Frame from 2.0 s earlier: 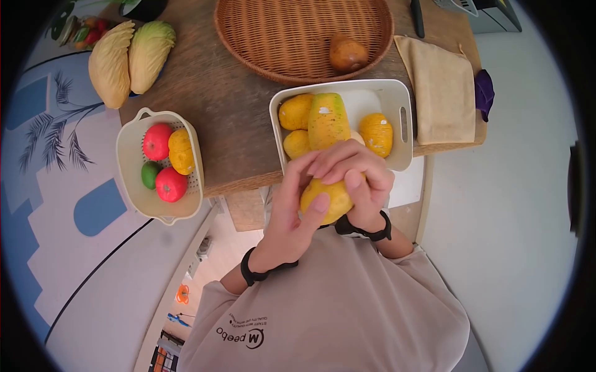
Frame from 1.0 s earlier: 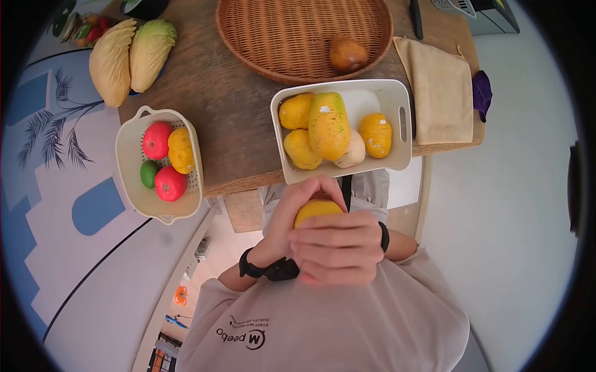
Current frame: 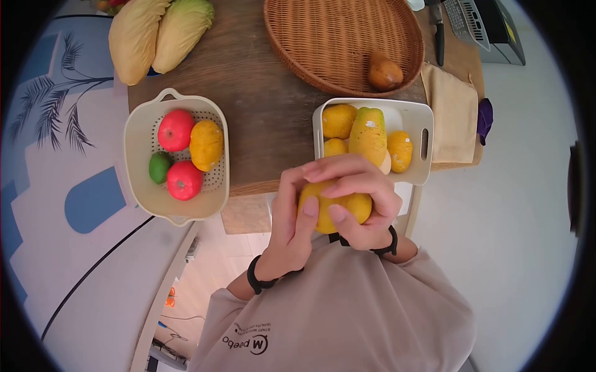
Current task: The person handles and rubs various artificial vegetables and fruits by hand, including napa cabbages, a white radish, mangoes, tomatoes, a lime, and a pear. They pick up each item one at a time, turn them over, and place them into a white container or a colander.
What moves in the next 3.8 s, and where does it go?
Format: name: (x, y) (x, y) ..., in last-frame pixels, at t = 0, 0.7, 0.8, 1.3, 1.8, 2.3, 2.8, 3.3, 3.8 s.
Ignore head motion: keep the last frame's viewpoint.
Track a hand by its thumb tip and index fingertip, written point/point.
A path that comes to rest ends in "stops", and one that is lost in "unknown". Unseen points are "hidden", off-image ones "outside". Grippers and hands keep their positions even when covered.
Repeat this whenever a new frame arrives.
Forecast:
round yellow fruit: (334, 205) (326, 235) (341, 233) (364, 221) (376, 201) (387, 173) (387, 172) (386, 170) (382, 198)
left hand: (314, 199)/(316, 167) (299, 205)/(314, 191) (316, 208)/(327, 197) (337, 194)/(361, 186) (358, 179)/(364, 163) (364, 153)/(372, 143) (369, 172)/(375, 148) (366, 155)/(370, 142) (355, 173)/(360, 163)
right hand: (328, 205)/(324, 189) (311, 243)/(307, 233) (336, 237)/(338, 226) (366, 224)/(371, 208) (367, 210)/(372, 176) (378, 181)/(383, 156) (366, 199)/(372, 164) (376, 187)/(386, 151) (382, 199)/(381, 170)

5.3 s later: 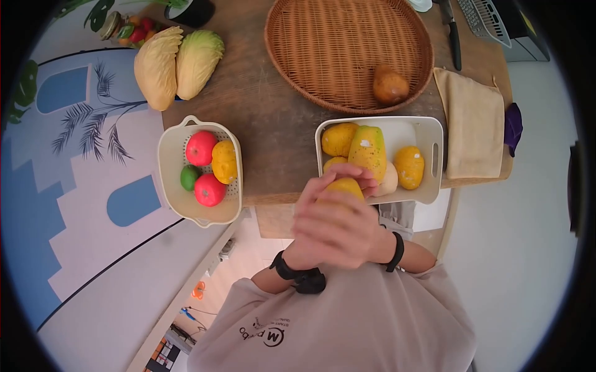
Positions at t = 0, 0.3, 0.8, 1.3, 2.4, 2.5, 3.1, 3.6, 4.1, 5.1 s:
round yellow fruit: (343, 197) (338, 217) (336, 205) (329, 200) (339, 207) (330, 210) (172, 160) (183, 153) stops
yellow-green speckled papaya: (368, 154) (368, 154) (368, 154) (368, 154) (368, 154) (368, 154) (368, 154) (368, 154) (367, 157) (352, 213)
left hand: (322, 174)/(353, 170) (321, 183)/(361, 172) (318, 183)/(350, 185) (302, 175)/(331, 179) (313, 197)/(335, 179) (317, 206)/(328, 177) (182, 159)/(164, 144) (194, 152)/(178, 136) (341, 199)/(346, 191) (346, 174)/(364, 182)
right hand: (327, 216)/(322, 198) (320, 231)/(325, 203) (330, 244)/(330, 225) (310, 241)/(298, 231) (332, 202)/(334, 179) (307, 225)/(300, 203) (352, 188)/(357, 162) (429, 163)/(445, 146) (355, 177)/(367, 136) (344, 253)/(344, 252)

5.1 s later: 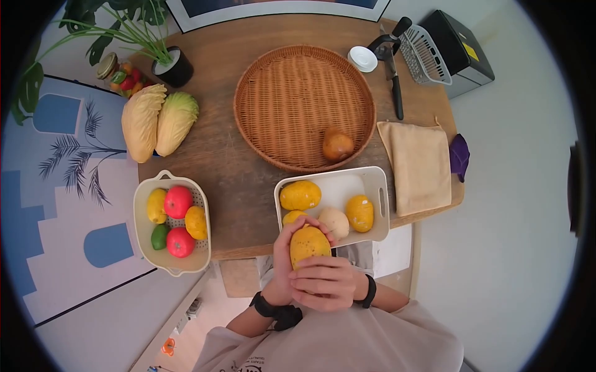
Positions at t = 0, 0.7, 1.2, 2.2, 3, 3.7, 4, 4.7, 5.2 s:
yellow-green speckled papaya: (310, 255) (315, 231) (316, 239) (317, 244) (320, 247) (308, 251) (303, 251) (310, 245) (321, 243)
left hand: (300, 222)/(317, 226) (287, 219)/(304, 202) (295, 218)/(319, 198) (295, 224)/(315, 213) (300, 223)/(326, 211) (277, 219)/(302, 215) (285, 221)/(314, 225) (294, 231)/(316, 209) (298, 235)/(312, 210)
right hand: (307, 287)/(306, 285) (308, 242)/(313, 226) (303, 261)/(301, 243) (316, 241)/(313, 224) (317, 258)/(316, 239) (312, 267)/(307, 257) (302, 263)/(297, 250) (298, 275)/(295, 257) (307, 260)/(305, 236)

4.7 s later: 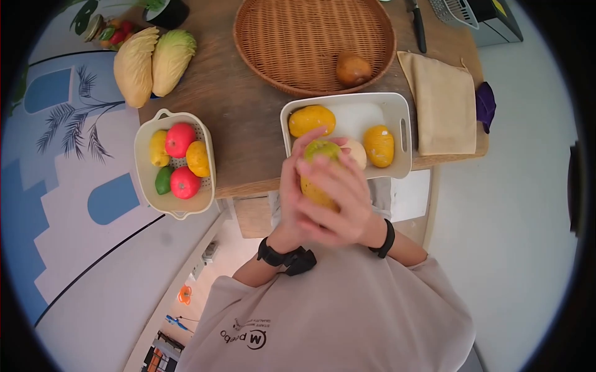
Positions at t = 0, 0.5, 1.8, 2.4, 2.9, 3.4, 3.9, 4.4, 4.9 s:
yellow-green speckled papaya: (321, 176) (334, 175) (329, 203) (168, 173) (157, 164) stops
round cream-colored pear: (354, 154) (354, 154) (354, 154) (354, 154) (346, 156) (382, 151) (364, 197) (356, 192) (351, 160)
left hand: (302, 158)/(328, 133) (307, 163)/(323, 136) (295, 176)/(325, 172) (182, 177)/(148, 169) (315, 181)/(310, 170) (327, 179)/(349, 163) (346, 185)/(370, 179) (336, 180)/(353, 172) (338, 137)/(357, 130)
right hand: (306, 212)/(303, 189) (317, 193)/(315, 163) (313, 219)/(313, 208) (344, 157)/(349, 129) (335, 170)/(339, 136) (359, 175)/(387, 130) (355, 225)/(378, 204) (358, 216)/(354, 198) (363, 183)/(360, 166)

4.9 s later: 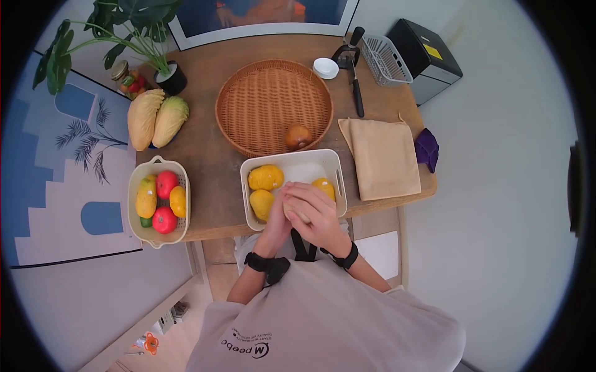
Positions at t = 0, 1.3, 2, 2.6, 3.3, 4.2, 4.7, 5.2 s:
round cream-colored pear: (297, 206) (292, 196) hidden hidden (282, 211) (274, 214) stops
left hand: (283, 186)/(299, 181) (273, 188)/(289, 179) (280, 198)/(295, 191) (266, 197)/(283, 186) (263, 192)/(278, 186) (263, 192)/(276, 190) (261, 191)/(278, 188) (260, 188)/(274, 190)
right hand: (293, 207)/(290, 194) (288, 199)/(286, 179) (283, 219)/(276, 206) (273, 225)/(267, 210) (279, 209)/(282, 190) (275, 215)/(274, 192) (269, 248)/(262, 228) (273, 220)/(273, 208)

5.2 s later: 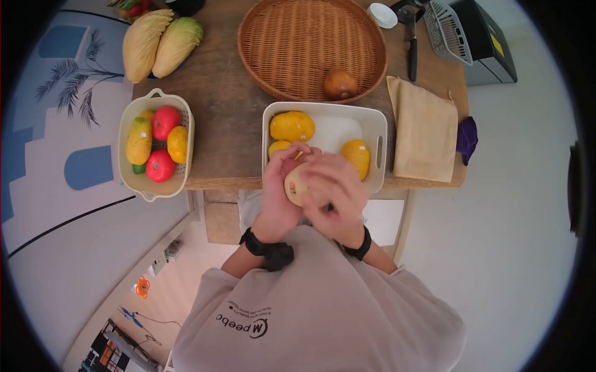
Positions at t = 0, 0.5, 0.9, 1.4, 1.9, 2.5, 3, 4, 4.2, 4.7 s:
round cream-colored pear: (305, 186) (297, 179) (319, 168) (308, 170) (316, 186) (297, 204) (293, 204) (309, 188) (313, 185) (253, 170)
left hand: (291, 149)/(310, 155) (283, 147)/(308, 148) (288, 150)/(312, 142) (300, 157)/(332, 146) (297, 151)/(317, 151) (305, 171)/(312, 159) (285, 146)/(301, 150) (301, 159)/(325, 163) (304, 160)/(326, 162) (255, 164)/(258, 135)
right hand: (301, 194)/(305, 180) (300, 190)/(301, 173) (308, 173)/(316, 149) (297, 194)/(300, 184) (313, 181)/(318, 161) (286, 212)/(290, 192) (284, 229)/(274, 214) (295, 194)/(297, 182) (296, 206)/(292, 195) (353, 184)/(354, 134)

